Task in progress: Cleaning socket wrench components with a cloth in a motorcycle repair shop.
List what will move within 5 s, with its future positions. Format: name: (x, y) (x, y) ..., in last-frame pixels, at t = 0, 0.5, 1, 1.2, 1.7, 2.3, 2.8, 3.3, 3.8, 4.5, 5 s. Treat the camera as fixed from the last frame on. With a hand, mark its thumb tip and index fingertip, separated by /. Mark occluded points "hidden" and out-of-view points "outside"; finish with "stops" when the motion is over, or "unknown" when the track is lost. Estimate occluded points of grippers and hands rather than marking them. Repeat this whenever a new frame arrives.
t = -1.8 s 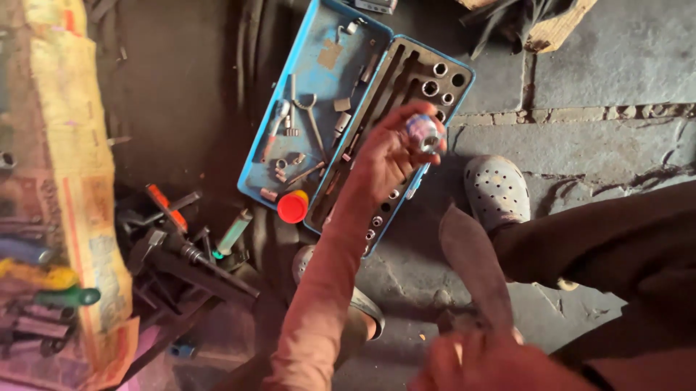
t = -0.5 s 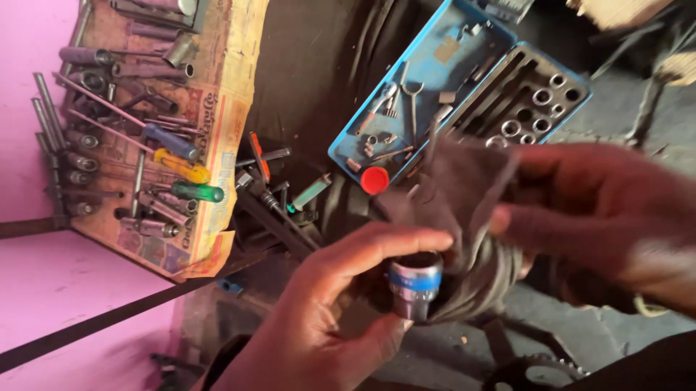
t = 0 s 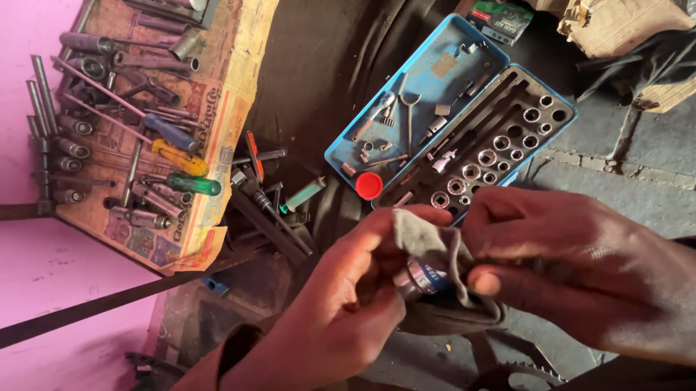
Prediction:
chrome socket with blue band: (422, 277) (432, 265) (431, 255) (437, 261) (430, 265) (446, 269) (458, 265) (449, 245) (466, 237) (509, 263) (537, 281)
grey-green cleaning cloth: (448, 272) (448, 298) (467, 274) (456, 296) (430, 323) (432, 328) (497, 281) (457, 291) (464, 280) (467, 257) (496, 254)
left hand: (404, 299)/(443, 225) (395, 265)/(431, 234) (398, 240)/(430, 219) (408, 246)/(437, 226) (405, 240)/(444, 225) (435, 268)/(464, 250) (437, 273)/(466, 233) (450, 275)/(457, 233) (463, 263)/(442, 247) (434, 241)/(421, 235) (453, 288)/(457, 225)
right hand: (481, 286)/(470, 282) (488, 301)/(459, 270) (513, 257)/(529, 182) (525, 274)/(547, 205) (486, 330)/(427, 282) (500, 330)/(501, 285) (539, 223)/(505, 180) (503, 249)/(481, 216) (480, 280)/(457, 208) (491, 281)/(455, 241) (510, 315)/(481, 258)

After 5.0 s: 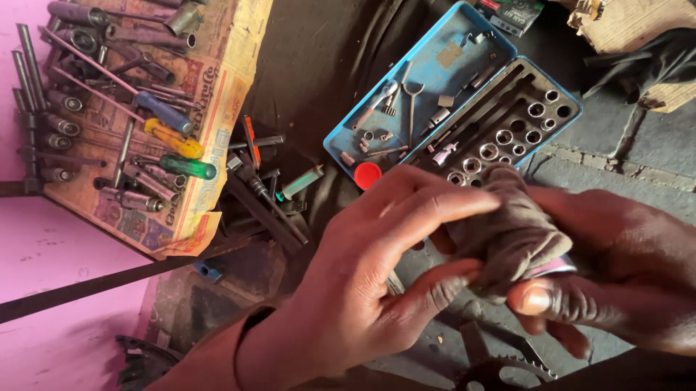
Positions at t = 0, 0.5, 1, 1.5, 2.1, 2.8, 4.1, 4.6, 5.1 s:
chrome socket with blue band: (549, 267) (540, 286) (510, 258) (488, 283) (482, 262) (450, 239) (475, 266) (489, 270) (484, 266)
grey-green cleaning cloth: (511, 237) (503, 278) (506, 231) (511, 281) (488, 275) (451, 252) (474, 271) (492, 261) (465, 249)
left hand: (468, 268)/(478, 202) (489, 305)/(520, 230) (476, 282)/(480, 188) (476, 348)/(514, 244) (475, 282)/(497, 212) (459, 274)/(453, 228) (469, 305)/(490, 252) (475, 297)/(497, 233) (457, 278)/(485, 223)
right hand: (522, 300)/(490, 244) (535, 254)/(521, 270) (510, 229)/(498, 221) (587, 170)/(566, 206) (578, 186)/(557, 213) (551, 221)/(548, 232) (568, 228)/(568, 239) (551, 229)/(540, 232) (556, 233)/(530, 225)

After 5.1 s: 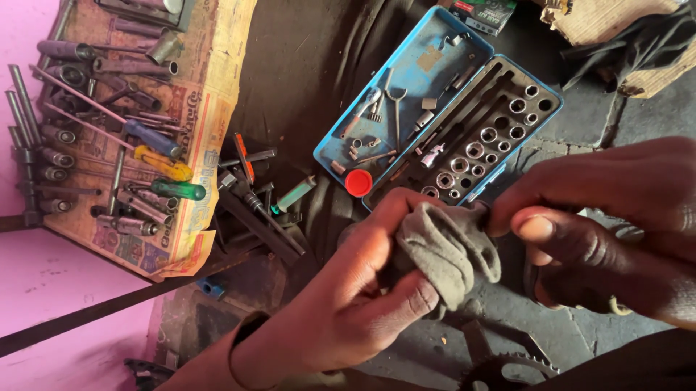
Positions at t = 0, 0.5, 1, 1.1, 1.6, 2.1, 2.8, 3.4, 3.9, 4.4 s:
chrome socket with blue band: (462, 269) (458, 265) (453, 262) (456, 257) hidden hidden (490, 229) (493, 276) (471, 241) (488, 273)
grey-green cleaning cloth: (446, 252) (446, 250) (452, 259) (455, 254) (477, 260) (475, 270) (423, 227) (443, 255) (410, 231) (428, 251)
left hand: (436, 283)/(460, 226) (439, 258)/(454, 216) (452, 287)/(470, 224) (446, 284)/(463, 216) (450, 311)/(489, 252) (460, 290)/(464, 281) (444, 288)/(417, 248) (475, 307)/(454, 235) (464, 282)/(434, 201) (472, 295)/(432, 217)
right hand: (534, 230)/(512, 222) (520, 247)/(510, 236) (499, 266)/(467, 206) (499, 266)/(462, 203) (502, 237)/(495, 181) (498, 313)/(473, 267) (521, 257)/(488, 179) (504, 232)/(478, 242) (497, 254)/(468, 252) (506, 237)/(480, 279)

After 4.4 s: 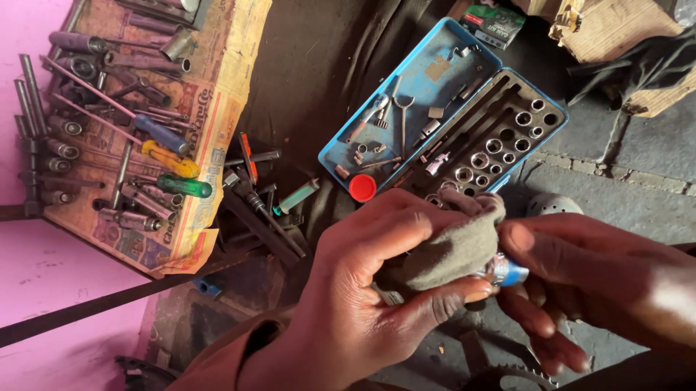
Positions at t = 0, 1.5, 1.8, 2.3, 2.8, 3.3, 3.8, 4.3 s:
chrome socket with blue band: (503, 270) (517, 263) (520, 254) (512, 259) (528, 272) (487, 278) (478, 271) (489, 261)
grey-green cleaning cloth: (451, 244) (456, 248) (455, 241) (451, 243) (459, 252) (449, 242) (444, 239) (445, 229)
left hand: (493, 289)/(458, 211) (489, 298)/(476, 231) (489, 292)/(475, 228) (483, 285)/(464, 226) (489, 306)/(470, 231) (513, 328)/(489, 214) (503, 313)/(475, 226) (494, 280)/(462, 218)
right hand: (519, 238)/(489, 280) (533, 290)/(507, 258) (525, 273)/(486, 228) (539, 214)/(520, 277) (522, 316)/(500, 232) (551, 239)/(543, 277) (539, 239)/(534, 229) (523, 290)/(495, 176)

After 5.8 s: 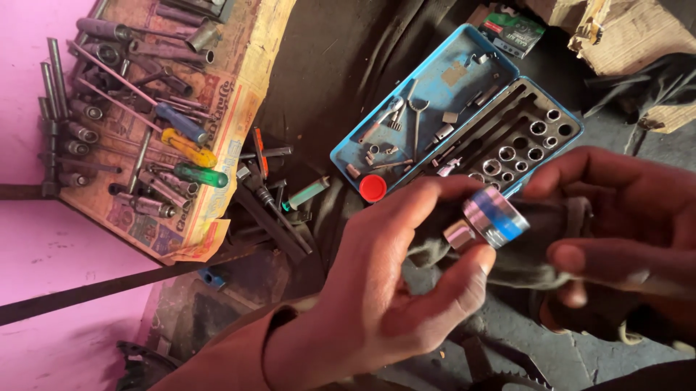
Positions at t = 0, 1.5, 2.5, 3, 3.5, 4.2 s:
chrome socket with blue band: (487, 220) (520, 279) (514, 269) (500, 246) (507, 239) (518, 275)
grey-green cleaning cloth: (522, 248) (548, 263) (557, 254) (546, 253) (557, 248) (568, 257)
left hand: (481, 254)/(478, 195) (510, 324)/(505, 278) (532, 303)/(482, 255) (509, 252)/(469, 262) (497, 232)/(512, 257) (541, 316)/(480, 258)
right hand: (561, 260)/(538, 202) (559, 275)/(499, 240) (547, 292)/(504, 228) (532, 286)/(508, 220) (550, 282)/(512, 209) (563, 285)/(510, 244)

